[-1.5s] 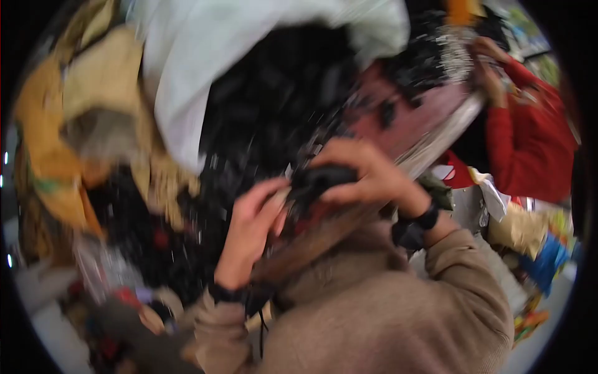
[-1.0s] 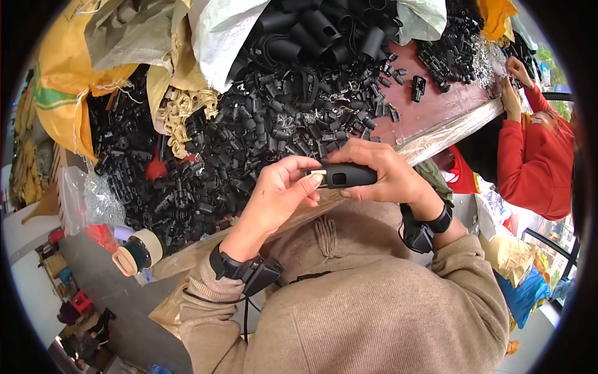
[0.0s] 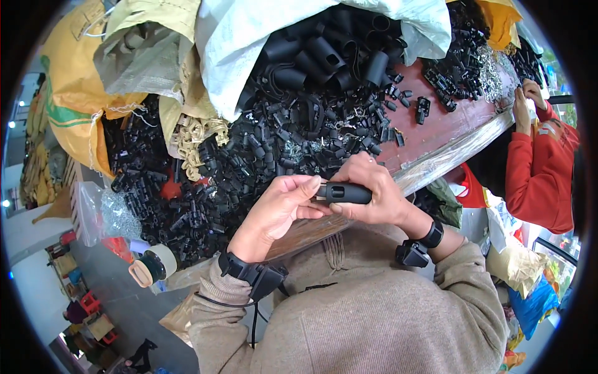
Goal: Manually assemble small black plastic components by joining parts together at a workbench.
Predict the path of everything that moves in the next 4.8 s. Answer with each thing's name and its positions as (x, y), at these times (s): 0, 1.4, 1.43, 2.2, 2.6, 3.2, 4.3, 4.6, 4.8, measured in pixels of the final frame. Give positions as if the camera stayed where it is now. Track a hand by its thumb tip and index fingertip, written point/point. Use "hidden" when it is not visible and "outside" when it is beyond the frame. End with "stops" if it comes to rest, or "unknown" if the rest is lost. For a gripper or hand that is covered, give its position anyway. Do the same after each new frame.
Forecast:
black plastic tube housing with slot: (349, 194) (367, 219) (369, 218) (370, 194) (365, 185) (341, 201) hidden hidden hidden
left hand: (318, 178)/(331, 182) (378, 225)/(384, 164) (380, 226)/(388, 165) (373, 156)/(376, 150) (365, 144)/(378, 145) (348, 156)/(359, 165) (293, 165)/(295, 155) (185, 156)/(177, 147) (176, 174)/(169, 162)
right hand: (339, 210)/(335, 179) (362, 230)/(364, 203) (363, 230)/(365, 203) (376, 210)/(380, 188) (365, 197)/(365, 172) (347, 221)/(344, 195) (421, 219)/(419, 205) (374, 224)/(365, 202) (325, 218)/(314, 201)

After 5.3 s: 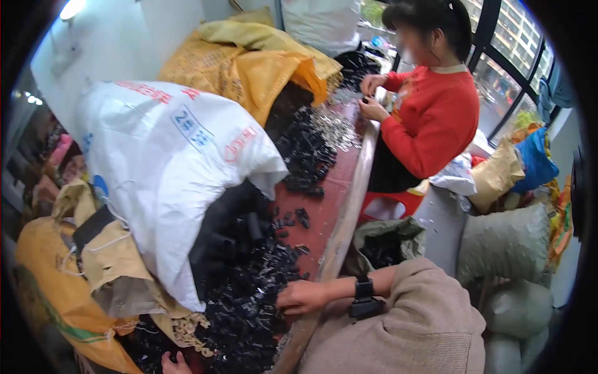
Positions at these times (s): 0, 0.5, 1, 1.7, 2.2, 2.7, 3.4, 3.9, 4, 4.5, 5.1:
small black plastic latch body: hidden hidden hidden hidden hidden hidden hidden (198, 334) (211, 331) (248, 334) (257, 326)
left hand: (177, 352)/(167, 353) (136, 323)/(125, 317) (150, 331)/(145, 324) (153, 343)/(149, 338) (154, 351)/(152, 346) (154, 344)/(152, 338) (140, 357)/(139, 349) (182, 337)/(180, 325) (196, 332)/(198, 322) (232, 335)/(240, 326) (255, 332)/(255, 320)
right hand: (288, 313)/(283, 307) (288, 310)/(284, 308) (302, 288)/(292, 287) (312, 281)/(302, 277) (311, 282)/(300, 276) (308, 268)/(303, 262) (309, 270)/(303, 265) (312, 265)/(306, 259) (308, 266)/(303, 261) (271, 272)/(264, 267) (274, 264)/(275, 258)

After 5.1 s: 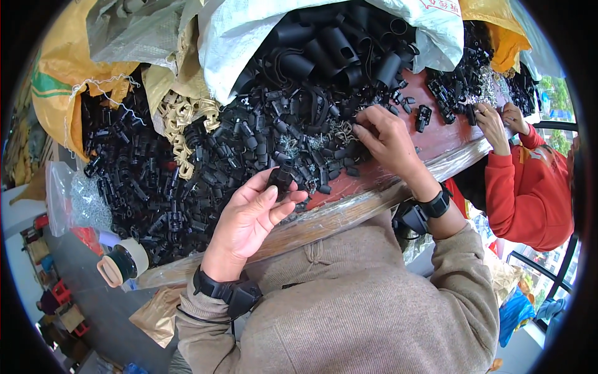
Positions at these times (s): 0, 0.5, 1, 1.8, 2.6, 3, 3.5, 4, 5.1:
small black plastic latch body: (280, 181) (272, 190) (303, 162) (303, 157) (298, 171) (309, 183) (318, 180) (321, 170) (321, 167)
small metal spring: hidden hidden (327, 154) (322, 146) (318, 172) (323, 193) hidden hidden hidden
left hand: (272, 187)/(283, 170) (284, 194)/(284, 184) (322, 166)/(319, 154) (320, 155)/(319, 157) (317, 171)/(316, 175) (301, 174)/(321, 166) (305, 175)/(323, 168) (310, 177)/(323, 170) (311, 167)/(326, 159)
right hand: (359, 128)/(366, 124) (341, 127)/(338, 120) (334, 151)/(335, 156) (337, 148)/(337, 145) (331, 177)/(330, 172) (333, 186)/(333, 181) (328, 195)/(324, 186) (328, 188)/(330, 181) (357, 141)/(346, 145)

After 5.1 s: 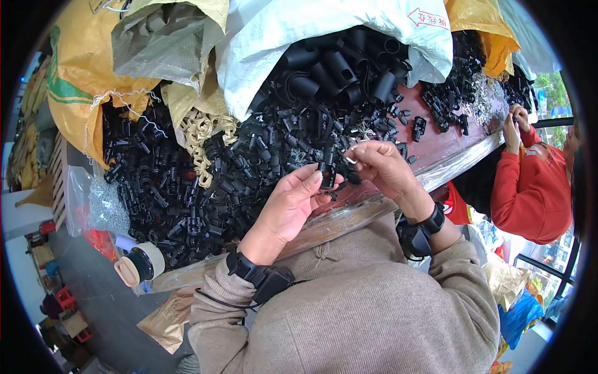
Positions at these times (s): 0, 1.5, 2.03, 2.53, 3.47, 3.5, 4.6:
small black plastic latch body: (327, 174) (328, 177) (331, 180) (331, 185) (282, 187) (288, 188) hidden
silver metal clip: (349, 156) (334, 185) (335, 186) (334, 191) hidden hidden hidden
left hand: (318, 174)/(331, 167) (318, 183)/(328, 176) (321, 188)/(332, 184) (320, 186)/(329, 184) (273, 197)/(280, 181) (275, 200)/(283, 183) (190, 177)/(174, 170)
right hand: (357, 151)/(348, 155) (340, 178)/(346, 179) (342, 183)/(346, 184) (340, 184)/(345, 183) (334, 201)/(336, 188) (329, 204)/(329, 187) (316, 203)/(315, 190)

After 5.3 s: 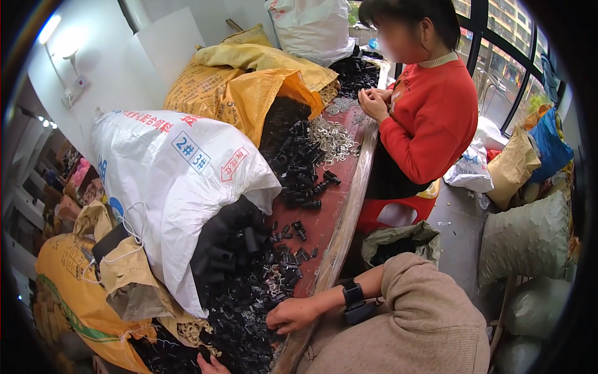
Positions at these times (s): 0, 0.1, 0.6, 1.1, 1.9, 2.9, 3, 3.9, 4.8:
small black plastic latch body: hidden hidden (198, 357) (213, 351) (210, 347) (255, 324) (259, 326) (283, 340) (261, 335)
gold plastic latch piece: hidden hidden hidden hidden hidden (262, 312) (267, 309) (286, 336) (254, 331)
left hand: (210, 353)/(198, 351) (214, 355)/(200, 352) (200, 360)/(190, 357) (220, 350)/(212, 346) (213, 354)/(215, 346) (251, 334)/(256, 321) (255, 332)/(259, 322) (277, 336)/(289, 331) (249, 337)/(259, 329)
right hand: (282, 333)/(277, 327) (284, 333)/(279, 327) (290, 320)/(284, 316) (286, 325)/(284, 322) (280, 323)/(274, 322) (266, 312)/(257, 307) (271, 311)/(261, 304) (298, 337)/(264, 338) (304, 257)/(295, 248)

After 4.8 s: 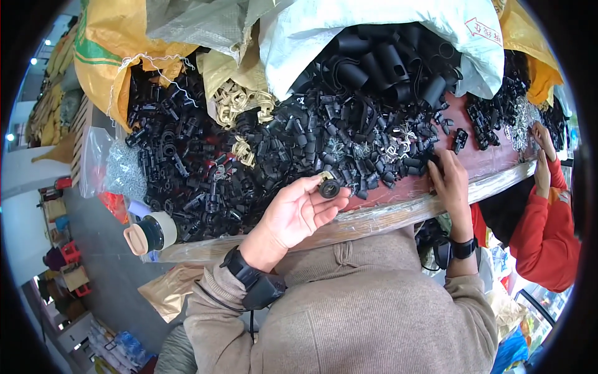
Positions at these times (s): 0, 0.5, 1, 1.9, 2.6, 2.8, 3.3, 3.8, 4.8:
small black plastic latch body: (329, 188) (332, 195) (354, 182) (370, 176) (342, 157) (342, 159) (338, 170) (356, 188) hidden
gold plastic latch piece: (326, 176) (328, 185) (354, 183) (369, 171) (336, 157) (338, 159) (341, 167) (358, 185) hidden
small black plastic button: (435, 162) (391, 176) (367, 183) hidden hidden hidden hidden hidden hidden
black plastic tube housing: (433, 90) (433, 90) (433, 90) (433, 90) (433, 90) (433, 86) (422, 145) (382, 194) (388, 201)
left hand: (314, 176)/(334, 178) (320, 187)/(334, 186) (350, 184)/(356, 181) (370, 171)/(376, 178) (347, 163)/(347, 156) (348, 163)/(350, 155) (348, 173)/(353, 161) (365, 189)/(364, 184) (371, 198)/(360, 153)
right hand: (435, 163)/(440, 148) (407, 174)/(403, 162) (375, 187)/(365, 172) (381, 176)/(382, 160) (430, 116)/(424, 86) (437, 104)/(430, 74) (410, 158)/(414, 123) (378, 208)/(374, 179) (384, 242)/(362, 174)

